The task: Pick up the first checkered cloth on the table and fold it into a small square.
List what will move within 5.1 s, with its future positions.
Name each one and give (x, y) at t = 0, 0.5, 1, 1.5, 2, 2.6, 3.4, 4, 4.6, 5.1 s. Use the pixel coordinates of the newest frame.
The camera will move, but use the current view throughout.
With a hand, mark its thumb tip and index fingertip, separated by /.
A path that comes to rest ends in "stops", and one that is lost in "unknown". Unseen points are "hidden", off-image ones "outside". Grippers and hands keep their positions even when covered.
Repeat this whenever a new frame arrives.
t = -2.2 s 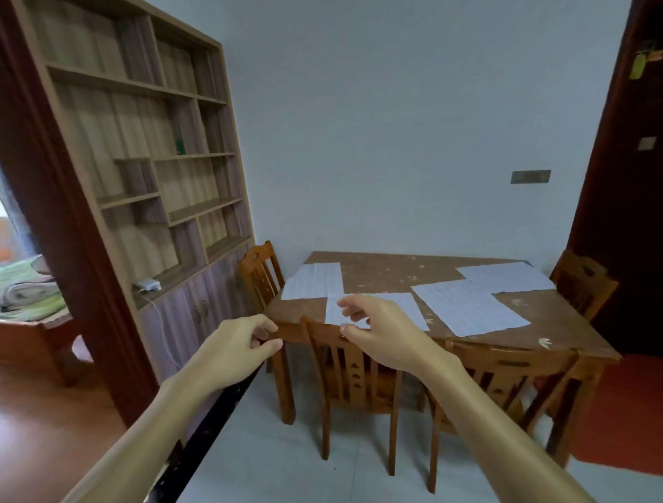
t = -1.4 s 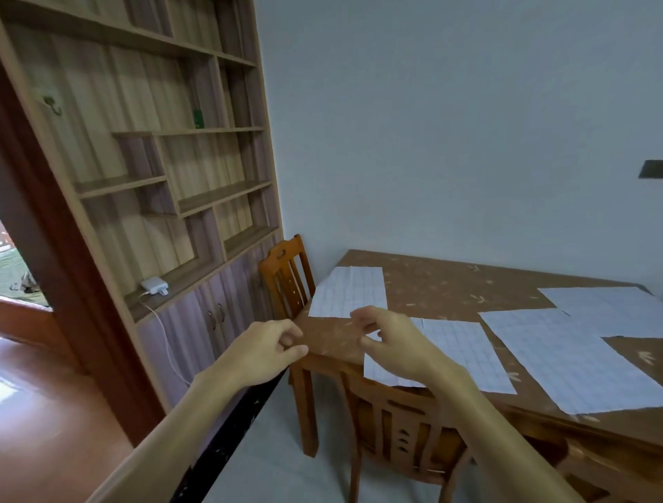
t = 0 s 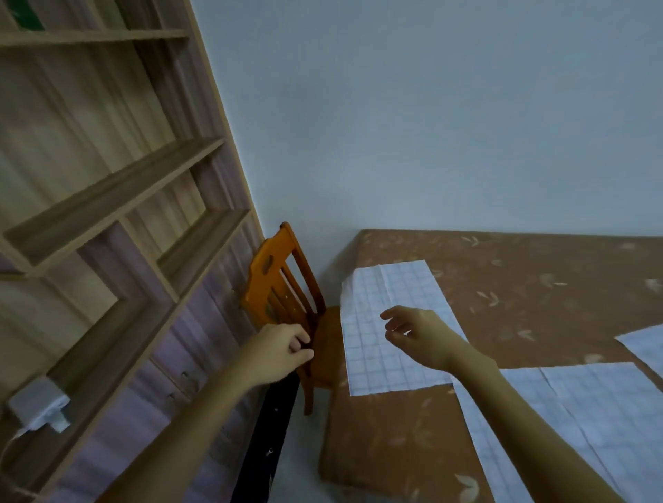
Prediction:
white checkered cloth: (392, 324) (392, 324) (392, 324) (392, 316) (378, 334) (405, 409) outside outside outside outside
left hand: (312, 349)/(311, 338) (349, 334)/(354, 326) (356, 386)/(368, 372) (365, 381)/(360, 375) (402, 383)/(408, 382) (452, 380)/(511, 357) (598, 322)/(606, 314) outside (615, 152)/(555, 149) (651, 229)/(642, 256)
right hand: (388, 330)/(382, 314) (406, 327)/(405, 320) (401, 377)/(404, 372) (402, 405)/(405, 399) (407, 355)/(397, 373) (504, 409)/(483, 381) outside outside outside outside

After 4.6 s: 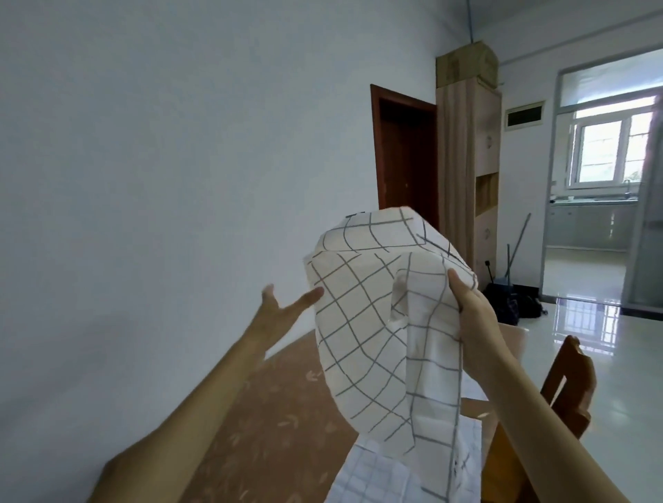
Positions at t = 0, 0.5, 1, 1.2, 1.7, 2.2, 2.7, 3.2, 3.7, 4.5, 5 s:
white checkered cloth: (388, 327) (408, 367) (400, 352) (406, 335) (373, 320) (373, 355) (356, 366) (312, 362) (341, 394) (390, 362) (371, 362)
left hand: (322, 291)/(285, 296) (357, 319)/(360, 332) (323, 281)/(324, 288) (312, 275)/(313, 271) (280, 272)/(291, 265) (257, 270)/(273, 274) (296, 285)/(289, 266) (316, 305)/(314, 281) (341, 328)/(348, 288) (335, 333)/(327, 330) (315, 311)/(318, 294)
right hand: (448, 270)/(428, 268) (469, 311)/(470, 298) (486, 319)/(490, 291) (496, 301)/(502, 268) (514, 308)/(492, 301) (512, 299)/(505, 318) (484, 320)/(475, 287) (369, 352)/(371, 321) (354, 351)/(372, 354) (418, 317)/(421, 311) (418, 314)/(414, 310)

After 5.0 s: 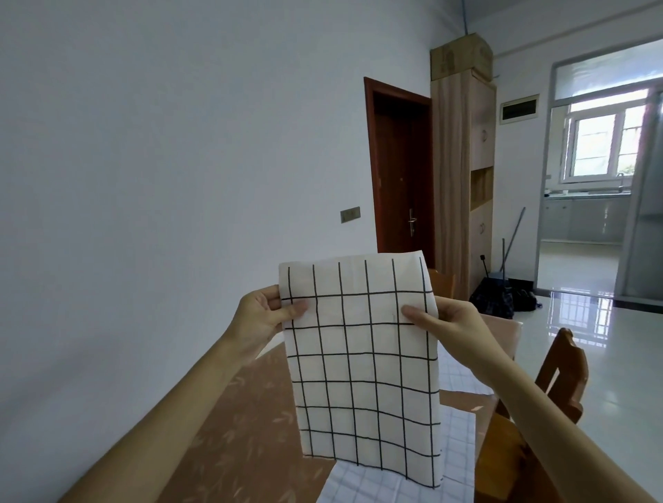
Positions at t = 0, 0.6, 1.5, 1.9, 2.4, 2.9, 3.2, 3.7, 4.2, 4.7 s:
white checkered cloth: (363, 358) (376, 357) (342, 398) (360, 381) (361, 391) (366, 369) (362, 359) (359, 345) (372, 344) (372, 356)
left hand: (304, 307)/(307, 290) (315, 313)/(311, 291) (269, 306)/(290, 310) (341, 327)/(332, 316) (366, 330)/(357, 326) (319, 324)/(318, 317) (315, 311)/(313, 296) (317, 304)/(319, 296) (304, 300)/(315, 287) (290, 294)/(308, 295)
right hand: (408, 308)/(404, 304) (430, 277)/(416, 288) (425, 304)/(414, 318) (383, 321)/(376, 295) (384, 311)/(382, 305) (420, 302)/(417, 290) (414, 305)/(405, 300) (426, 324)/(423, 309) (449, 306)/(439, 300) (463, 299)/(448, 302)

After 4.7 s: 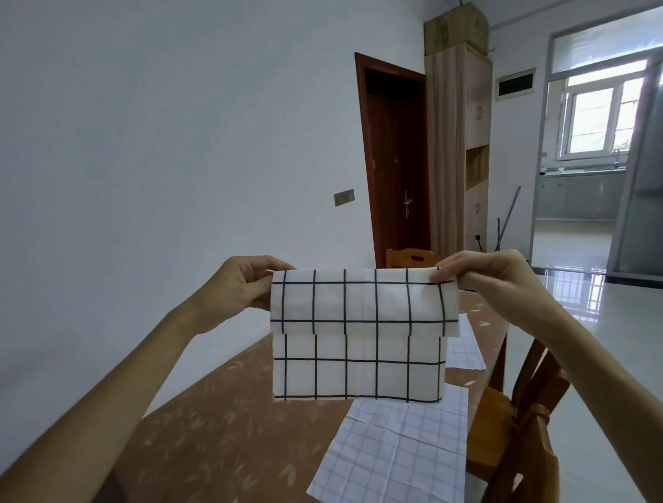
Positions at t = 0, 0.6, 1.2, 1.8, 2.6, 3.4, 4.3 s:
white checkered cloth: (360, 334) (360, 325) (358, 345) (365, 354) (374, 335) (361, 342) (366, 326)
left hand: (278, 275)/(296, 276) (274, 236)/(311, 254) (373, 317)/(362, 315) (339, 347)/(354, 338) (350, 292)/(351, 280) (352, 256)/(362, 269) (336, 253)/(348, 266)
right hand: (451, 275)/(435, 277) (415, 292)/(408, 260) (405, 296)/(398, 267) (396, 293)/(391, 266) (391, 286)/(393, 280) (350, 297)/(358, 261) (369, 321)/(373, 318)

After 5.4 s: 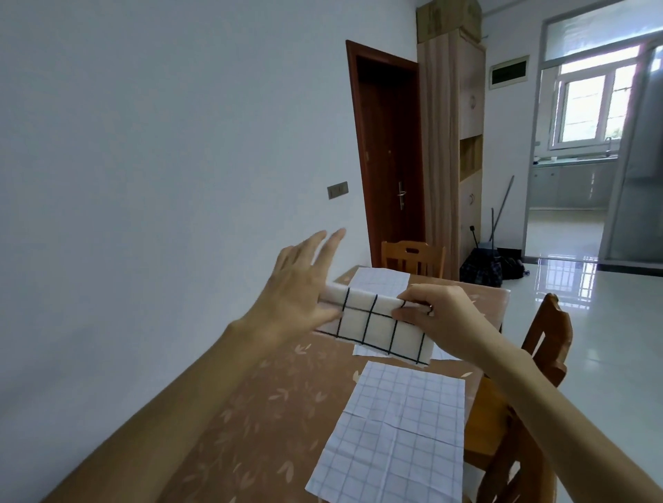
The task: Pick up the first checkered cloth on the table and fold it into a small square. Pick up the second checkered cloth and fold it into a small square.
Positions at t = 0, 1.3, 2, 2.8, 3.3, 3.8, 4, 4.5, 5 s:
white checkered cloth: (373, 322) (375, 321) (346, 348) (229, 369) (181, 395) (200, 446) (206, 454) (214, 462) (217, 461)
left hand: (344, 309)/(342, 234) (348, 314)/(354, 305) (342, 361)/(338, 345) (218, 343)/(221, 367) (163, 387)/(172, 399) (186, 454)/(187, 454) (197, 455)/(197, 450) (215, 474)/(224, 456) (220, 482)/(218, 453)
right hand: (396, 309)/(393, 302) (392, 313)/(377, 307) (354, 331)/(354, 303) (249, 354)/(251, 375) (194, 390)/(202, 406) (221, 451)/(235, 443) (226, 464)/(241, 448) (218, 485)/(222, 466) (213, 494)/(243, 475)

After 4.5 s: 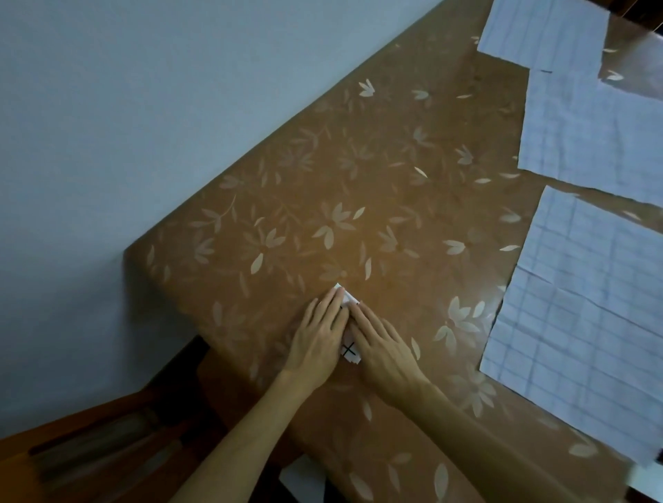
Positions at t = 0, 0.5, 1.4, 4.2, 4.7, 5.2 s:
white checkered cloth: (585, 311) (585, 311) (585, 311) outside outside outside
left hand: (340, 327)/(344, 300) (356, 343)/(335, 298) (507, 365)/(502, 343) unknown
right hand: (358, 352)/(349, 320) (356, 364)/(375, 327) (570, 396)/(560, 372) unknown

